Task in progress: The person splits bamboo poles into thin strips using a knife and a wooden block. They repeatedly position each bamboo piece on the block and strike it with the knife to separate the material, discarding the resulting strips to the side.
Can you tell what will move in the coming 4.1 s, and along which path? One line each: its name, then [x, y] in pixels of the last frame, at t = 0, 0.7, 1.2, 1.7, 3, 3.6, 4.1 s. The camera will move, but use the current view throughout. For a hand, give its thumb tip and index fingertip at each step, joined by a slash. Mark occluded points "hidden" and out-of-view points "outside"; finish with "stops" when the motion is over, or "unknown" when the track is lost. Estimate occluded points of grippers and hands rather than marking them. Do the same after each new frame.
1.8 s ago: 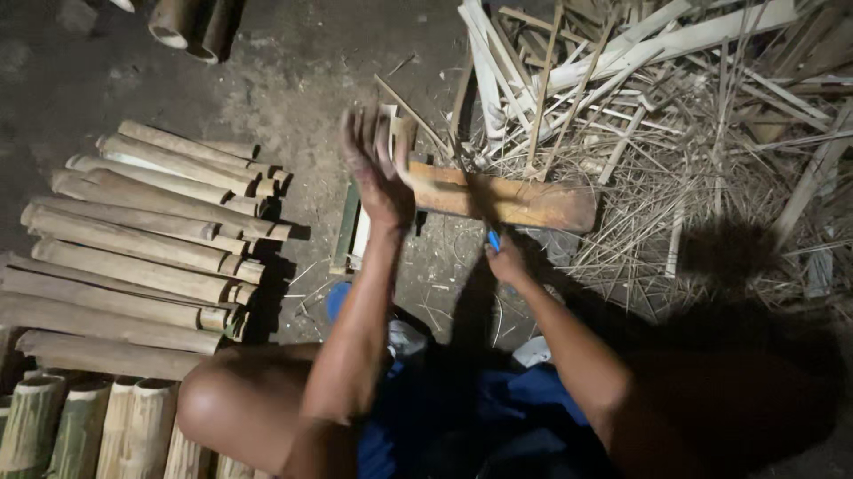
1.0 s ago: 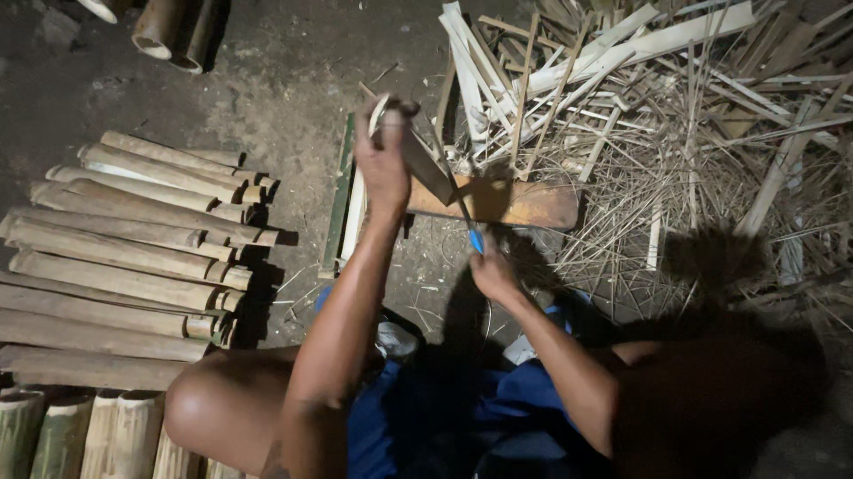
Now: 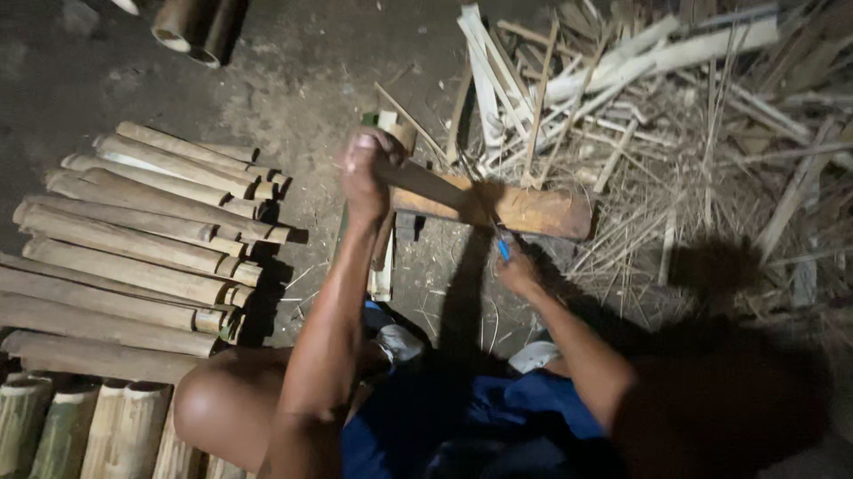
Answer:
machete with blue handle: [485, 209] [471, 184] [481, 192] [363, 203] [373, 193] [503, 141] [539, 140]
pale tan bamboo slat: [424, 182] [417, 144] [383, 153] [260, 169] [135, 209] stops
brown speckled bamboo slat: [396, 186] [396, 186] [396, 186] [396, 186] [380, 197] [348, 97] [498, 177]
left hand: [379, 137]/[386, 136] [411, 115]/[374, 100] [407, 161]/[370, 149] [343, 231]/[321, 230] [377, 238]/[368, 241] [405, 129]/[372, 98] [508, 209]/[506, 153]
right hand: [497, 257]/[508, 237] [482, 231]/[497, 216] [492, 243]/[499, 237] [400, 254]/[402, 249] [405, 254]/[409, 251] [505, 234]/[506, 231] [542, 242]/[564, 202]

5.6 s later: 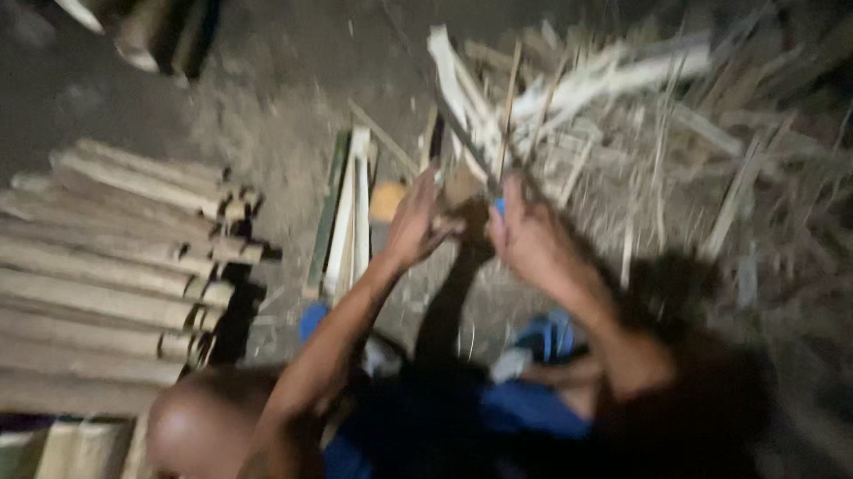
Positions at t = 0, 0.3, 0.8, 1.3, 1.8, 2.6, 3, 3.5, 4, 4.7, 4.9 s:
machete with blue handle: [462, 133] [457, 106] [443, 147] [439, 196] [450, 170] [491, 87] [442, 217] [451, 193] [440, 189] [459, 214] [438, 201]
brown speckled bamboo slat: [465, 180] [466, 157] [463, 142] [405, 129] [416, 119] [394, 125] [386, 142] [417, 176] [417, 178] [401, 178] [405, 175]
left hand: [468, 212]/[437, 149] [391, 50]/[379, 14] [374, 57]/[374, 54] [381, 120]/[396, 96] [415, 98]/[405, 66] [387, 88]/[376, 55] [357, 86]/[363, 73] [411, 141]/[400, 138] [412, 155]/[402, 152] [369, 140]/[366, 128] [396, 151]/[386, 121]
right hand: [491, 206]/[504, 180] [520, 198]/[527, 181] [494, 194]/[502, 185] [460, 245]/[465, 236] [457, 228]/[459, 220] [474, 174]/[474, 168] [456, 257]/[463, 249] [473, 261]/[481, 240] [460, 254]/[471, 236] [462, 255]/[473, 248] [457, 258]/[470, 248]

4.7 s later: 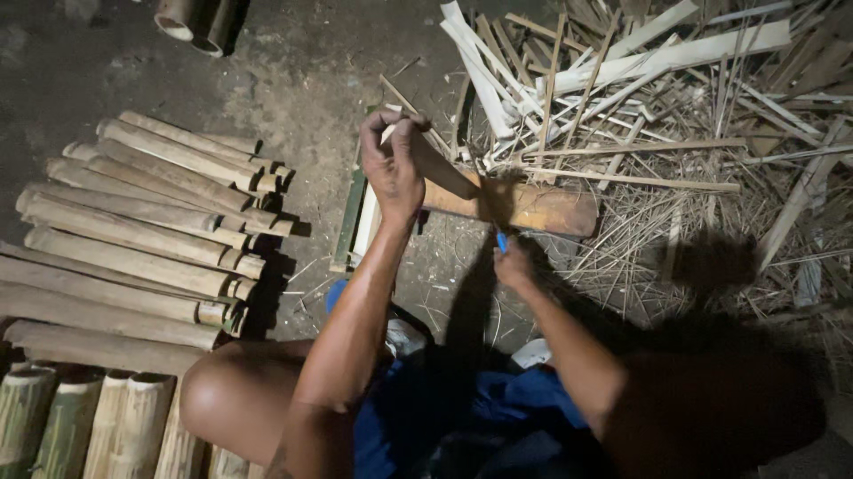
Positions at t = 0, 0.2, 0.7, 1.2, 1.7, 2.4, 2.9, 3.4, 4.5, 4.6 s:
machete with blue handle: [488, 200] [467, 186] [456, 174] [457, 167] [480, 193] [489, 213] [470, 178] [483, 190] [477, 198] [463, 186]
brown speckled bamboo slat: [433, 162] [437, 159] [442, 160] [438, 156] [421, 149] [435, 135] [435, 161] [435, 172] [435, 157] [428, 157]
left hand: [403, 122]/[400, 109] [430, 134]/[421, 102] [440, 140]/[423, 128] [438, 120]/[422, 123] [394, 118]/[360, 109] [446, 150]/[437, 138] [376, 109]/[398, 109] [367, 123]/[393, 139] [427, 121]/[399, 108] [421, 113]/[388, 104]
right hand: [489, 242]/[501, 235] [484, 245]/[498, 236] [472, 241]/[486, 225] [467, 227]/[478, 213] [482, 233]/[491, 225] [489, 255]/[504, 248] [483, 246]/[493, 234] [490, 235]/[500, 221] [483, 242]/[496, 227] [477, 241]/[485, 225]

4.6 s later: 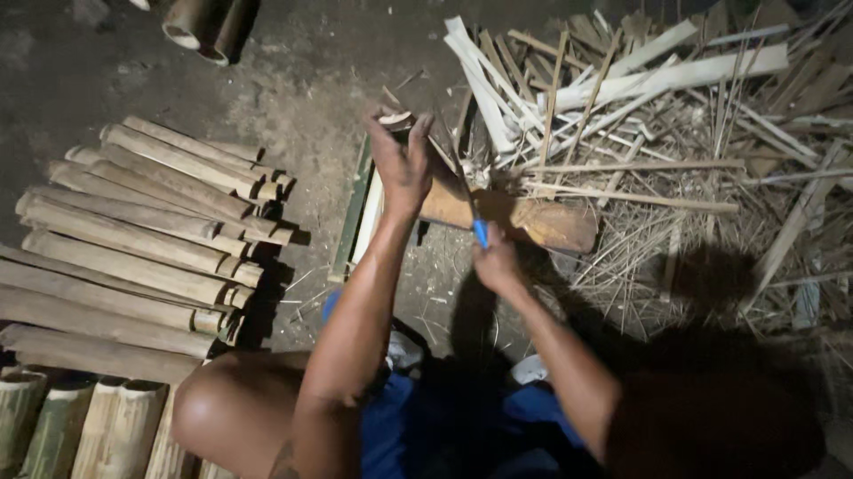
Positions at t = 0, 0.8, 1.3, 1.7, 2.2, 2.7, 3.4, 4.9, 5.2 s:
machete with blue handle: [465, 186] [467, 195] [340, 215] [295, 212] [381, 205] [408, 138] [589, 120] [556, 110] [550, 88]
brown speckled bamboo slat: [429, 157] [332, 114] [163, 213] [86, 272] [120, 260] stops
green bamboo slat: [353, 202] [353, 202] [353, 202] [353, 202] [363, 194] [308, 100] [521, 152] [542, 156] [533, 142]
left hand: [424, 112]/[391, 103] [376, 144]/[356, 140] [285, 237]/[263, 248] [229, 250]/[180, 265] [363, 260]/[345, 247] [360, 193]/[319, 168] [538, 197]/[527, 120] [547, 195]/[534, 133] [545, 202]/[512, 126]
right hand: [478, 242]/[487, 226] [478, 246]/[487, 237] [376, 258]/[383, 245] [348, 258]/[352, 243] [420, 258]/[424, 250] [420, 220]/[424, 198] [591, 242]/[606, 190] [590, 233]/[614, 188] [588, 224]/[609, 174]

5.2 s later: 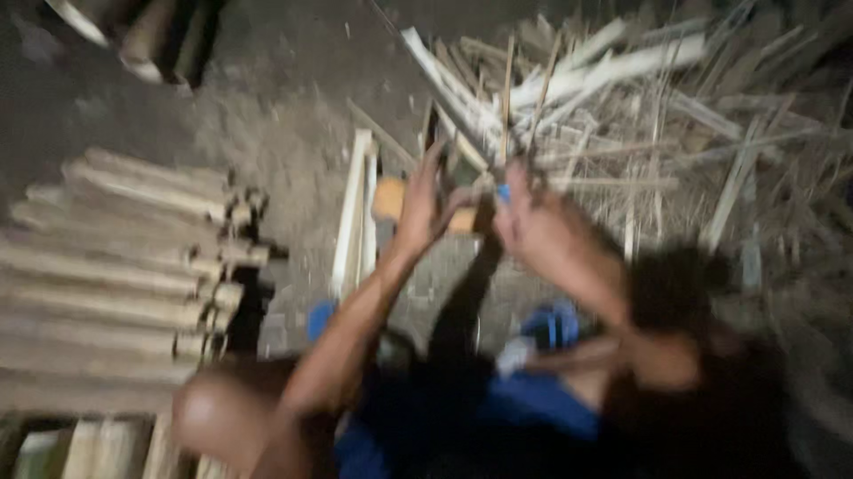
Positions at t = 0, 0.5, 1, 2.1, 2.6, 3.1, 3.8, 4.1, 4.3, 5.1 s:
machete with blue handle: [457, 113] [462, 132] [432, 186] [449, 240] [423, 218] [448, 188] [442, 149] [451, 196] [435, 208] [506, 206]
green bamboo slat: [462, 162] [455, 173] [453, 175] [483, 165] [353, 150] [398, 138] [360, 146] [376, 141] [372, 138] [347, 180]
wide yellowish bamboo strip: hidden hidden hidden [511, 101] [477, 109] [438, 118] [484, 121] [484, 121] [484, 121] [527, 113]
left hand: [479, 211]/[443, 150] [428, 82]/[403, 59] [417, 115]/[390, 135] [426, 136]/[424, 126] [298, 113]/[303, 109] [386, 86]/[370, 59] [332, 116]/[308, 81] [356, 99]/[342, 71] [354, 112]/[338, 77] [283, 153]/[260, 143]
right hand: [503, 215]/[514, 175] [507, 194]/[514, 172] [486, 228]/[489, 213] [471, 274]/[464, 242] [437, 274]/[446, 260] [459, 234]/[461, 223] [458, 217]/[460, 206] [458, 230]/[460, 225] [456, 251]/[459, 242] [524, 266]/[534, 255]

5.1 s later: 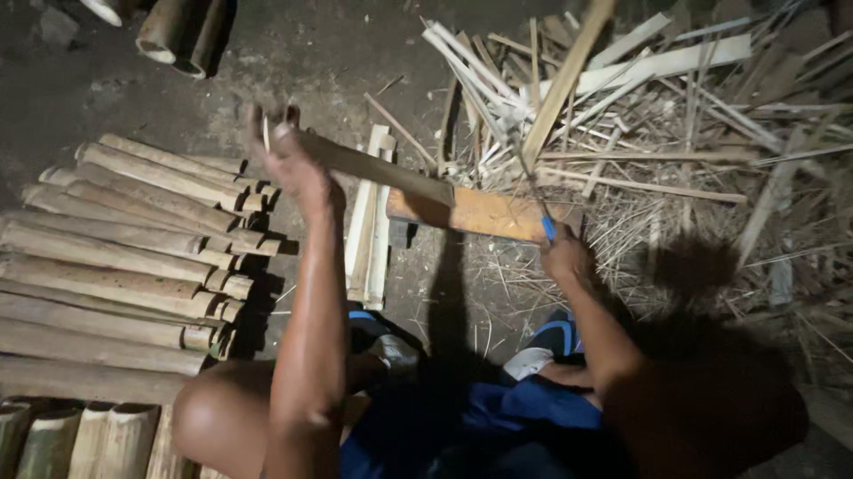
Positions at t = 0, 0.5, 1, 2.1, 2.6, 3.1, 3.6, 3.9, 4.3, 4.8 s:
machete with blue handle: [529, 180] [449, 182] [462, 198] [480, 205] [410, 173] [443, 185] [459, 191] [465, 206] [481, 218] [487, 213]
green bamboo slat: [367, 165] [409, 173] [413, 183] [385, 172] [394, 170] [390, 172] [390, 169] [379, 160] [348, 127] [395, 139]
left hand: [291, 125]/[265, 112] [387, 150]/[379, 145] [389, 156]/[386, 151] [323, 166]/[316, 131] [380, 152]/[363, 148] [358, 138]/[347, 142] [339, 132]/[328, 133] [321, 129]/[262, 131] [380, 160]/[342, 148] [414, 159]/[407, 149]
right hand: [545, 245]/[555, 233] [481, 261]/[485, 230] [469, 246]/[481, 227] [492, 255]/[507, 234] [446, 253]/[457, 239] [467, 254]/[472, 241] [459, 240]/[471, 221] [473, 249]/[483, 232] [488, 264]/[507, 242] [494, 272]/[494, 271]

